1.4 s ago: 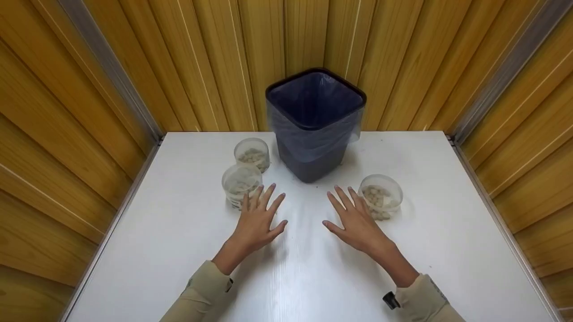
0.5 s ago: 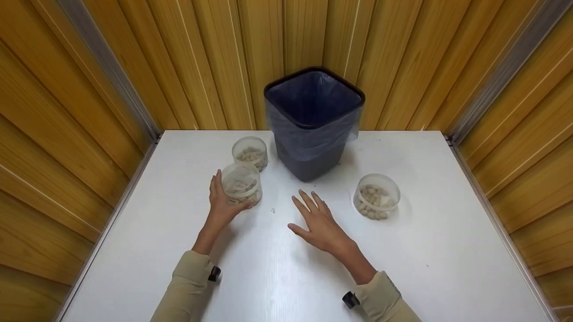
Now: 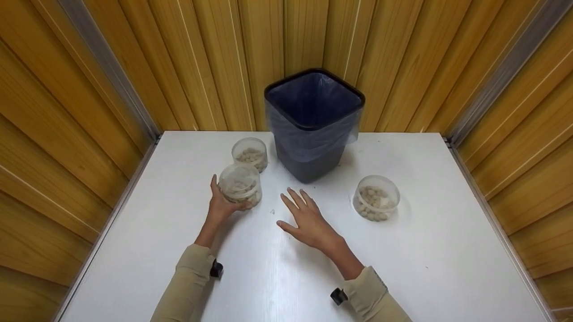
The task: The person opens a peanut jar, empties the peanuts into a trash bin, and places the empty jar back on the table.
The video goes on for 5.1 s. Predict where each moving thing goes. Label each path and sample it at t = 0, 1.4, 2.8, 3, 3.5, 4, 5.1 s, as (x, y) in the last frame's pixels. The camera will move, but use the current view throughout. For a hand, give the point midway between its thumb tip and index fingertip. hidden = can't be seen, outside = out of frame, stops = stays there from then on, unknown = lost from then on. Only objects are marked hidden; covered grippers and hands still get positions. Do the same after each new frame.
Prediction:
clear plastic peanut jar: (241, 186) (257, 191) (281, 201) (281, 201) (284, 200) (285, 189) (286, 192)
clear round jar lid: (239, 179) (260, 183) (291, 200) (292, 199) (297, 199) (300, 186) (298, 190)
left hand: (236, 191) (260, 191) (287, 206) (289, 206) (294, 204) (299, 194) (294, 197)
right hand: (284, 210) (283, 202) (289, 203) (289, 203) (295, 202) (303, 177) (297, 185)

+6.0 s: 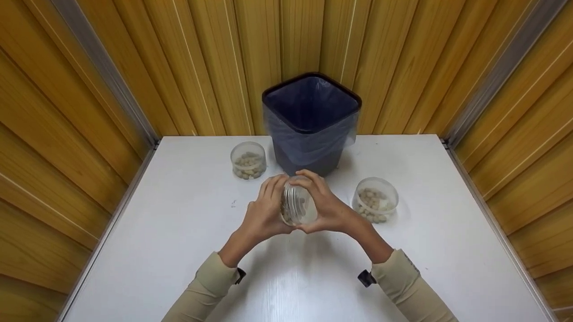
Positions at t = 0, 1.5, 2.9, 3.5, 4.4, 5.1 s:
clear plastic peanut jar: (288, 203) (270, 200) (272, 201) (278, 201) (276, 194) (269, 170)
clear round jar lid: (300, 203) (303, 215) (303, 221) stops
left hand: (297, 206) (272, 206) (273, 206) (280, 206) (278, 199) (270, 177)
right hand: (299, 209) (306, 213) (316, 196) (361, 127) (359, 111) (360, 112)

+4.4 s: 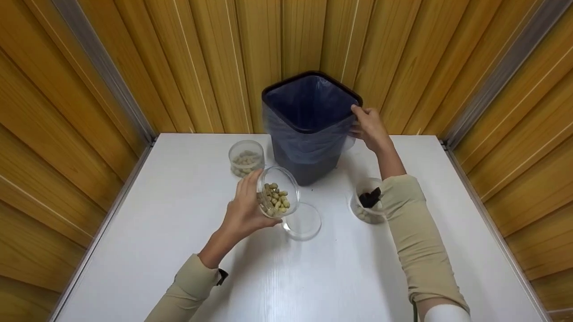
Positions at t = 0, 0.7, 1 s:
clear plastic peanut jar: (275, 193) (268, 170) (270, 134)
left hand: (277, 199) (270, 176) (271, 140)

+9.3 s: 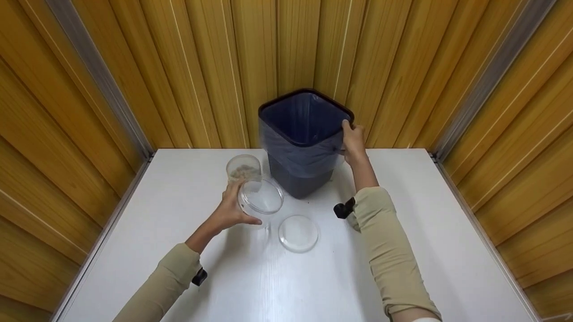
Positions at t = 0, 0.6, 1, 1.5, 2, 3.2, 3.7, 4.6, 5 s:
clear plastic peanut jar: (260, 200) (259, 214) stops
left hand: (260, 203) (258, 215) (258, 217) (257, 217) (260, 202) (324, 215) (352, 221) (364, 215) (364, 214)
right hand: (354, 125) (355, 125) (355, 126) (352, 126) (353, 126) (353, 178) (360, 192) (365, 200) (365, 196)

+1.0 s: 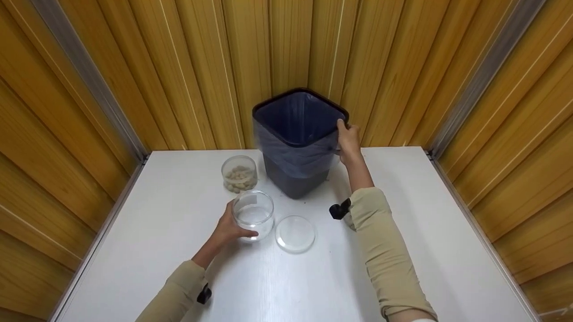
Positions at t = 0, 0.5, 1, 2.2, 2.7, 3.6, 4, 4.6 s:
clear plastic peanut jar: (356, 216) (356, 216) (356, 216) (356, 216) (356, 216) (360, 214) (355, 213) (347, 206)
clear round jar lid: hidden hidden hidden (366, 205) (366, 205) (365, 204) (360, 202) (353, 197)
left hand: (254, 218) (253, 218) (256, 203) (320, 215) (348, 221) (360, 214) (360, 213) (354, 205)
right hand: (350, 125) (347, 125) (348, 125) (349, 177) (356, 191) (361, 199) (361, 195) (357, 189)

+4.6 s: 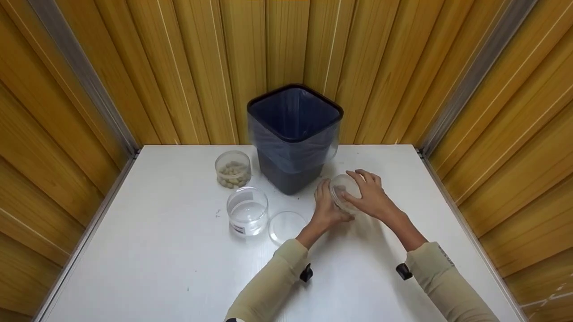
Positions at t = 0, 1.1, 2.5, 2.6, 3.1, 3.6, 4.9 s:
clear plastic peanut jar: (341, 199) (293, 198) (279, 191) (280, 192) (281, 186) (282, 190) (285, 192)
clear round jar lid: (346, 192) (299, 193) (292, 189) (292, 190) (295, 184) (297, 190) (299, 192)
left hand: (347, 201) (300, 202) (289, 193) (291, 194) (290, 188) (291, 189) (294, 195)
right hand: (350, 185) (298, 187) (289, 192) (289, 194) (292, 183) (293, 193) (295, 195)

